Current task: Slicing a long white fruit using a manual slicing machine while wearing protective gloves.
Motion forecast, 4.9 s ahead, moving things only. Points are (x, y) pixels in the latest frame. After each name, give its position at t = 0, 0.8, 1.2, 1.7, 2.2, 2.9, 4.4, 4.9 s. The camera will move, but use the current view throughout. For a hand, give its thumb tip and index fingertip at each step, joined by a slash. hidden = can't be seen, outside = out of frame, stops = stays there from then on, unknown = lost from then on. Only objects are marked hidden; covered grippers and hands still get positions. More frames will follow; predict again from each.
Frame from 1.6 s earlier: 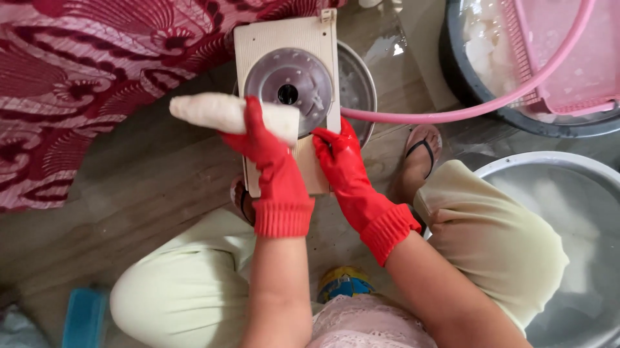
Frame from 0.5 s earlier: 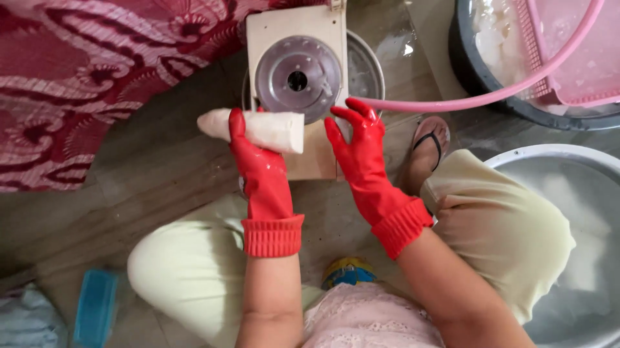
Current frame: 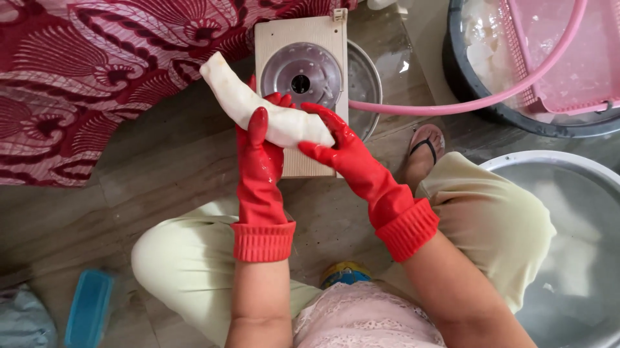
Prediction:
long white peeled fruit: (263, 114) (271, 144) (274, 150) (272, 139) (266, 115) (268, 148) (274, 101) (271, 121)
left hand: (262, 109)/(265, 88) (291, 142)/(253, 126) (296, 145)/(261, 131) (301, 115)/(259, 118) (292, 102)/(251, 103) (291, 144)/(251, 130) (294, 87)/(244, 93) (290, 104)/(240, 112)
right hand: (298, 146)/(304, 105) (322, 154)/(313, 119) (326, 133)/(325, 123) (325, 133)/(323, 123) (326, 133)/(325, 118) (327, 132)/(322, 122) (325, 136)/(321, 126) (323, 137)/(321, 128)

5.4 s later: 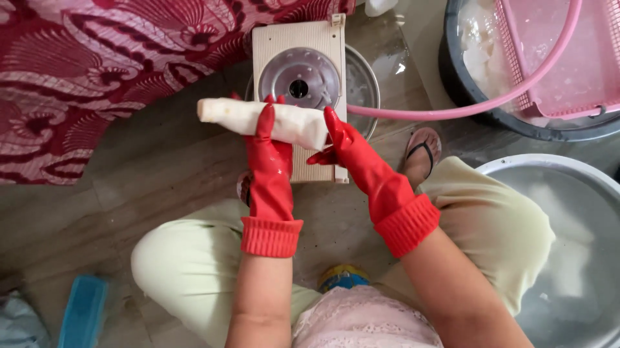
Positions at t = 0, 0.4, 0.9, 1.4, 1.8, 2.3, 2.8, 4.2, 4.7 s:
long white peeled fruit: (263, 119) (252, 127) (242, 140) (249, 143) (252, 108) (254, 151) (286, 157) (289, 146) (293, 117)
left hand: (269, 106)/(254, 93) (250, 117)/(247, 98) (259, 129)/(235, 129) (267, 129)/(243, 133) (263, 90)/(241, 97) (229, 157)/(203, 160) (286, 191)/(269, 149) (296, 169)/(278, 141) (299, 132)/(282, 104)
right hand: (325, 106)/(321, 121) (282, 160)/(290, 109) (314, 150)/(321, 123) (321, 140)/(315, 131) (318, 139)/(320, 127) (292, 172)/(289, 125) (311, 158)/(301, 126) (320, 132)/(315, 122) (319, 119)/(333, 96)

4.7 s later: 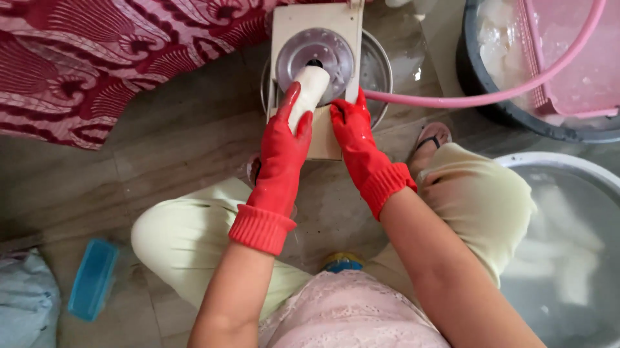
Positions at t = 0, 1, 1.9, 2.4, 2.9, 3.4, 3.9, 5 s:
long white peeled fruit: (306, 97) (302, 97) (305, 101) (305, 103) (306, 94) (312, 97) (312, 104) (303, 145)
left hand: (311, 112)/(297, 83) (306, 115)/(294, 84) (309, 124)/(295, 96) (311, 120)/(295, 92) (308, 116)/(298, 86) (314, 120)/(305, 90) (313, 127)/(304, 98) (304, 168)/(294, 139)
right hand: (332, 104)/(348, 84) (327, 109)/(341, 89) (333, 118)/(329, 108) (328, 114)/(332, 100) (328, 109)/(347, 86) (333, 113)/(332, 106) (331, 116)/(330, 109) (332, 112)/(349, 91)

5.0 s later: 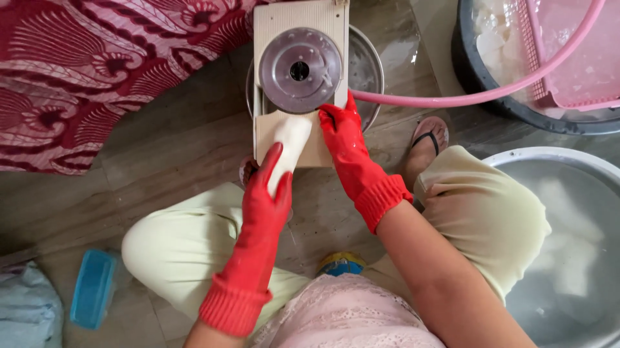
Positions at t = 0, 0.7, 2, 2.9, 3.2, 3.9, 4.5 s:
long white peeled fruit: (288, 150) (295, 113) (291, 145) (295, 127) (282, 124) (275, 125) (267, 134)
left hand: (291, 173)/(278, 145) (300, 137)/(286, 108) (294, 169)/(282, 144) (279, 174)/(275, 125) (312, 129)/(274, 96) (301, 119)/(258, 110) (293, 125)/(252, 115)
right hand: (318, 112)/(335, 88) (317, 114)/(319, 99) (317, 112)/(332, 89) (316, 92)/(318, 80) (312, 102)/(298, 111) (322, 119)/(322, 108) (322, 122)/(320, 110)

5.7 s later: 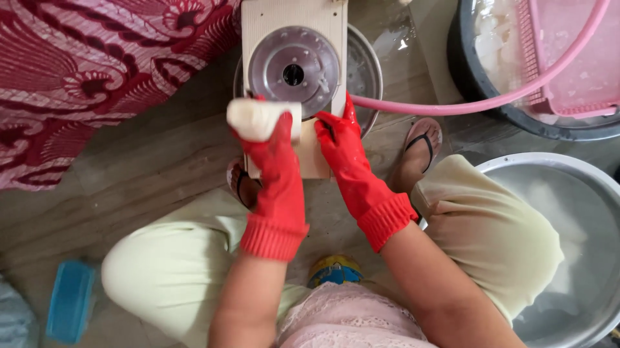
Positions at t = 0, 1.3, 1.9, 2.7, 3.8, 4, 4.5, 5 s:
long white peeled fruit: (263, 120) (258, 107) (263, 136) (269, 97) (268, 104) (268, 83) stops
left hand: (288, 107)/(241, 107) (283, 90)/(229, 93) (291, 121)/(249, 116) (292, 85)/(239, 85) (292, 92)/(241, 92) (292, 69)/(237, 69) (291, 66)/(238, 69) (299, 65)/(247, 65)

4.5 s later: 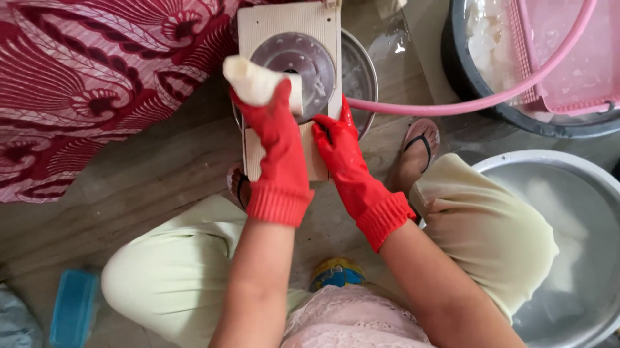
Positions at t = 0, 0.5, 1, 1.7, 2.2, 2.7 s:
long white peeled fruit: (261, 86) (261, 85) (259, 90) (260, 122) (263, 108) (258, 87)
left hand: (285, 72)/(232, 76) (292, 70)/(241, 72) (284, 71)/(229, 77) (288, 108)/(231, 108) (288, 95)/(235, 98) (284, 73)/(233, 79)

